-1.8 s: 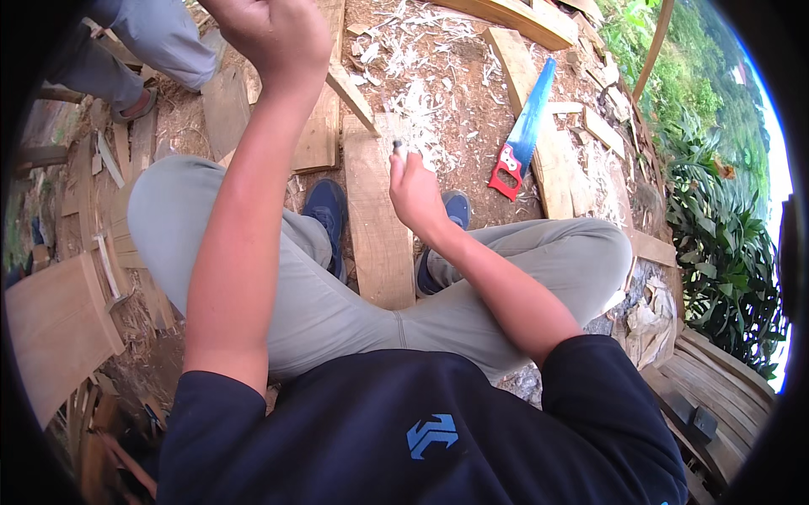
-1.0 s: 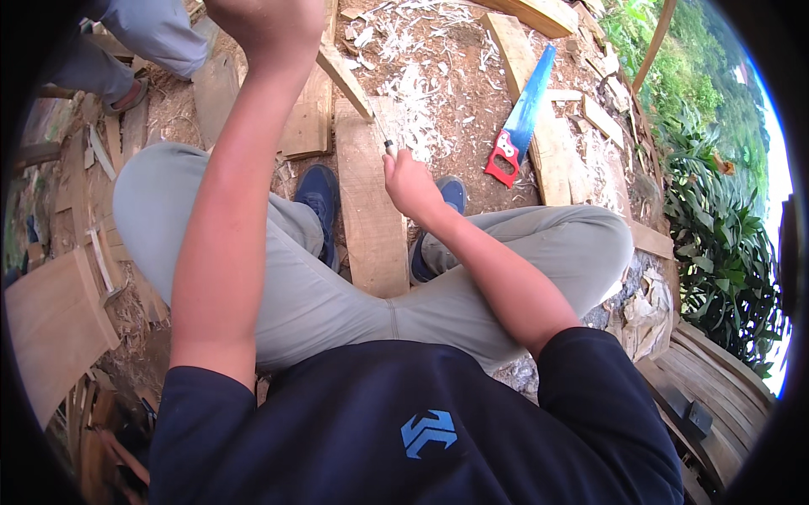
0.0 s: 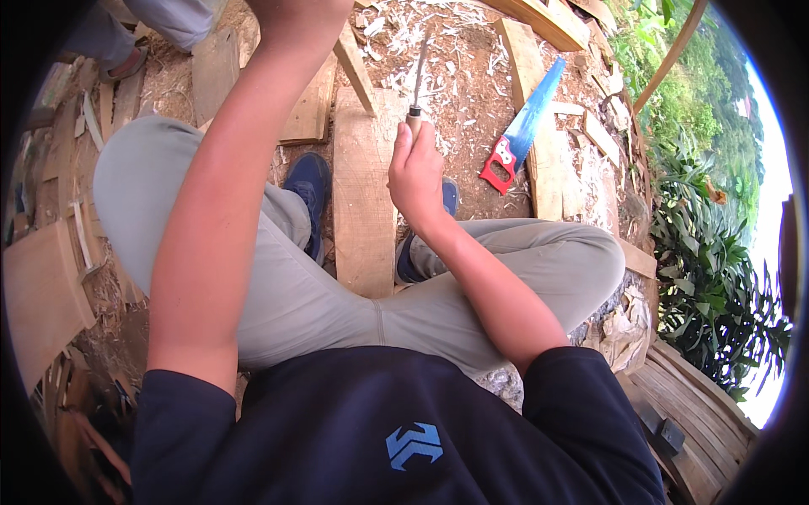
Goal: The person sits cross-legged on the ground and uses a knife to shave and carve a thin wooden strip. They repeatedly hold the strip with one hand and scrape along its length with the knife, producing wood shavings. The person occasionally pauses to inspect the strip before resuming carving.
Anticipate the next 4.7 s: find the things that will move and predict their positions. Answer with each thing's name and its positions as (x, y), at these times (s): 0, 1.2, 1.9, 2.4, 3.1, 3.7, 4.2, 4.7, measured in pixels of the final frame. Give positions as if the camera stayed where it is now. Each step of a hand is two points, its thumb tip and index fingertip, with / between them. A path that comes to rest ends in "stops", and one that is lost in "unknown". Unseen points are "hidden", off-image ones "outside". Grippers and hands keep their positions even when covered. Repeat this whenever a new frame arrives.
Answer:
long thin wooden strip: (344, 45) (348, 42) outside outside outside outside outside outside
curved knife with wooden handle: (416, 107) (386, 149) (506, 99) (422, 116) (374, 168) (376, 183) stops
right hand: (397, 131)/(401, 147) (384, 163)/(393, 175) (489, 109)/(483, 122) (427, 137)/(428, 135) (366, 203)/(387, 189) (397, 136)/(408, 127) (395, 146)/(401, 134) (406, 150)/(417, 145)

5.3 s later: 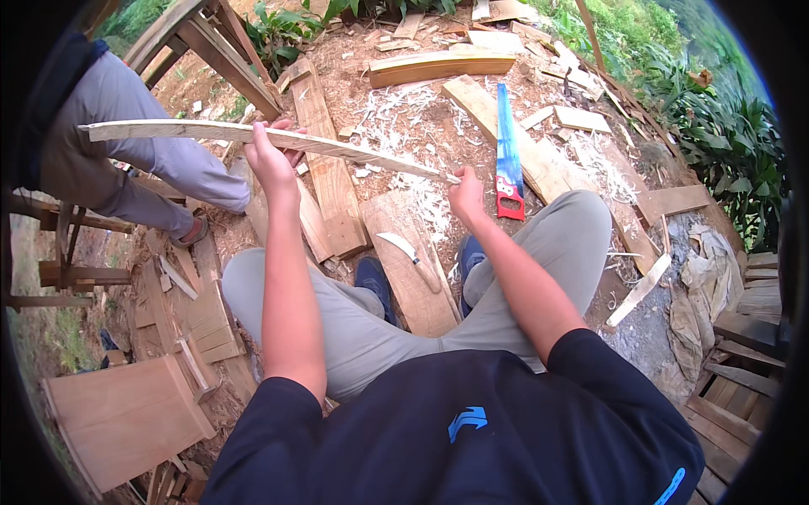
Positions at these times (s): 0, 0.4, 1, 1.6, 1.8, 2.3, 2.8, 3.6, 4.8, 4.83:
long thin wooden strip: (276, 138) (277, 142) (264, 125) (288, 112) (295, 109) (305, 107) (306, 99) (409, 127) (414, 70) (413, 69)
left hand: (253, 122)/(272, 123) (243, 130)/(258, 130) (273, 123)/(285, 124) (292, 116)/(312, 119) (307, 109)/(319, 118) (323, 107)/(324, 119) (322, 110)/(321, 115) (324, 120)/(322, 112) (385, 132)/(386, 131) (389, 132)/(390, 131)
right hand: (453, 183)/(457, 174) (454, 164)/(465, 157) (440, 176)/(438, 147) (422, 178)/(439, 170) (423, 179)/(439, 181) (420, 192)/(430, 188) (413, 198)/(421, 191) (429, 183)/(437, 182) (428, 163)/(428, 174) (430, 163)/(426, 176)

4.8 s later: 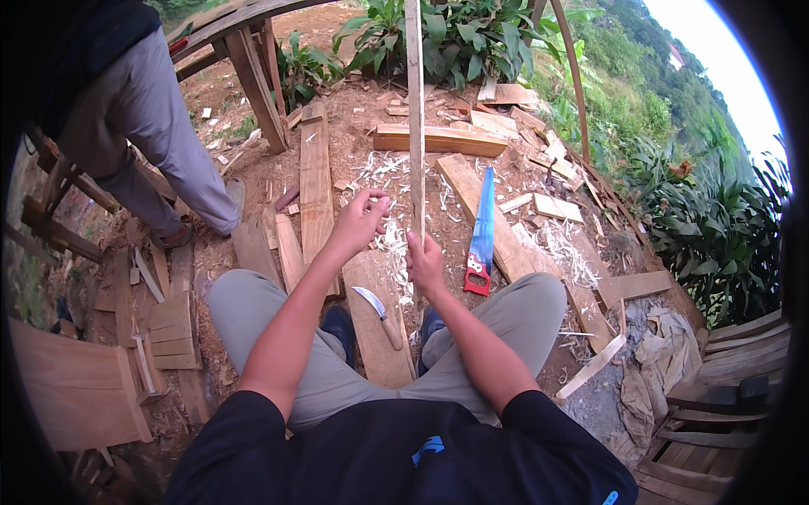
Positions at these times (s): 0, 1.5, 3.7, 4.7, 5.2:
long thin wooden strip: (417, 145) (403, 174) (351, 140) (347, 145) (354, 167)
left hand: (385, 199)/(384, 197) (403, 211)/(395, 200) (373, 201)/(356, 180) (368, 187)/(349, 170) (368, 184)/(350, 166)
right hand: (413, 232)/(407, 243) (409, 241)/(394, 254) (695, 396)/(720, 374) (701, 378)/(722, 334) unknown

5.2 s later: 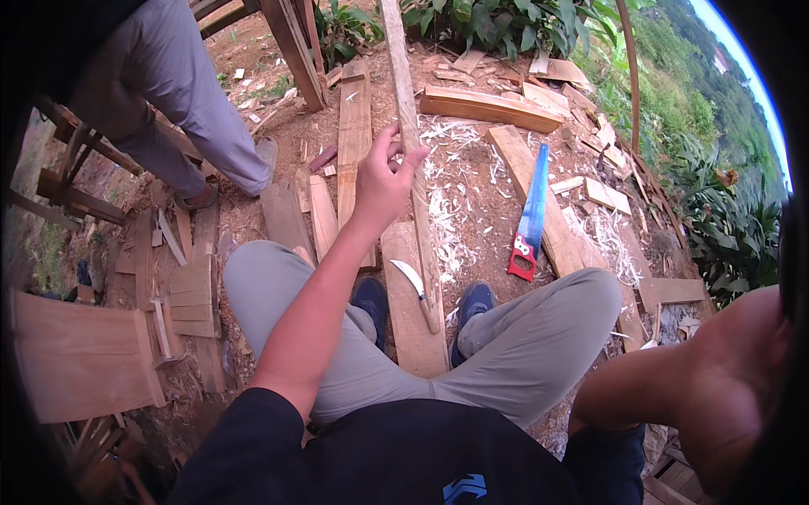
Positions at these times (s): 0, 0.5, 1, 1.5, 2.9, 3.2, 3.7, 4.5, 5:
long thin wooden strip: (410, 126) (411, 128) (410, 142) (402, 128) (298, 140) (280, 172) (288, 303) (355, 390) (386, 398)
curved knife with wooden handle: (420, 293) (420, 293) (420, 293) (431, 284) (447, 210) (442, 212) (421, 229) (417, 231) (402, 240)
left hand: (426, 147)/(404, 125) (423, 144)/(397, 119) (419, 139)/(398, 114) (417, 137)/(395, 121) (397, 209)/(373, 182) (335, 230)/(349, 206) (357, 238)/(379, 253) (387, 256)/(386, 262) (396, 267)/(397, 273)

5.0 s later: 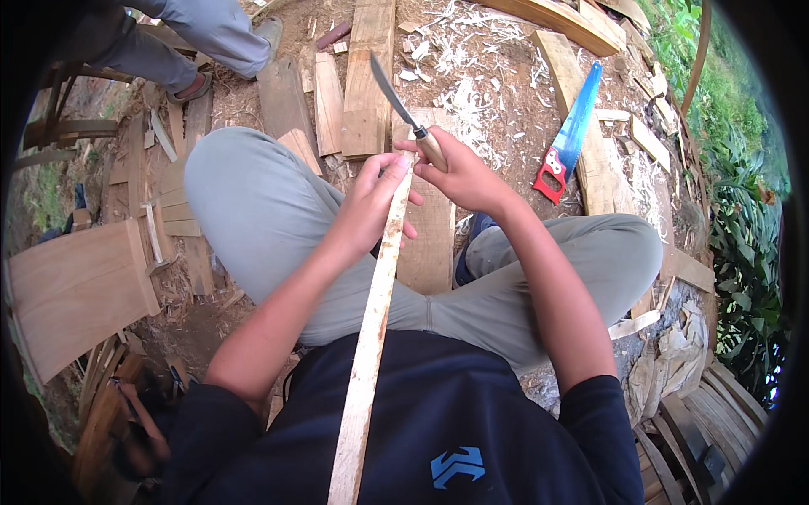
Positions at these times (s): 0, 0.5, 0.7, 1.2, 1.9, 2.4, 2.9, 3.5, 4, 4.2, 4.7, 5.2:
long thin wooden strip: (374, 322) (360, 316) (367, 316) (371, 319) (374, 325) (392, 323) (380, 326) (372, 336) (365, 340) (368, 343) (383, 340) (364, 334)
curved knife with wooden handle: (413, 125) (457, 151) (459, 167) (459, 167) (431, 149) (450, 156) (439, 146) (425, 141) (425, 141) (420, 140) (449, 151) (446, 150)
left hand: (402, 160)/(403, 167) (390, 172)/(393, 154) (401, 168)/(398, 159) (410, 171)/(412, 182) (411, 173)/(411, 186) (421, 176)/(422, 183) (420, 176)/(416, 189) (414, 174)/(412, 192) (410, 177)/(413, 192) (409, 177)/(413, 193) (418, 184)/(417, 195) (409, 181)/(405, 192)
right hand: (416, 164)/(416, 147) (464, 157)/(475, 168) (471, 174)/(487, 185) (472, 176)/(491, 189) (448, 163)/(462, 171) (462, 160)/(486, 177) (447, 153)/(469, 164) (436, 148)/(452, 155) (438, 147)/(454, 154) (433, 145)/(445, 151) (457, 151)/(477, 165) (458, 161)/(474, 170)

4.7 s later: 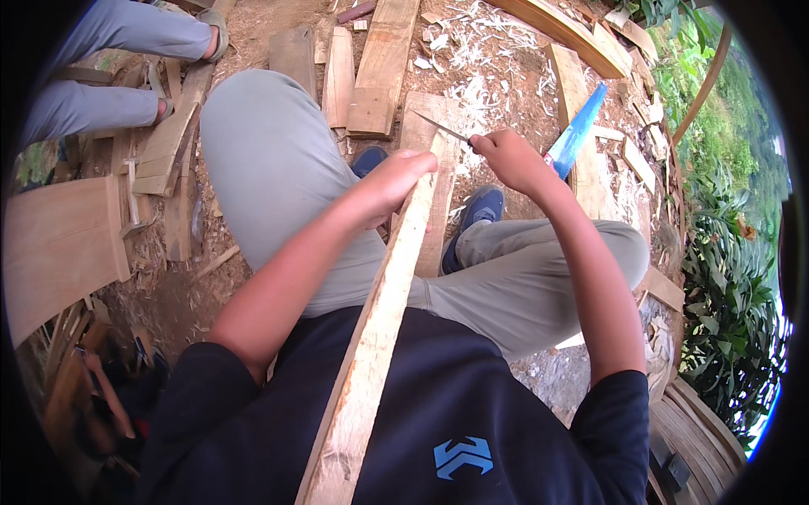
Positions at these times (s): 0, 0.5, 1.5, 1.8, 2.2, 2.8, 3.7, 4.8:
long thin wooden strip: (383, 316) (366, 307) (386, 305) (380, 304) (384, 304) (375, 304) (360, 306) (370, 305)
curved knife with wooden handle: (464, 139) (465, 137) (471, 133) (460, 135) (441, 121) (455, 140) (446, 138) (452, 129)
right hand: (474, 140)/(487, 158) (475, 149)/(487, 161) (488, 132)/(503, 144) (478, 139)/(494, 143) (465, 135)/(466, 137) (466, 148)/(479, 151) (463, 150)/(471, 154) (465, 146)/(472, 149)

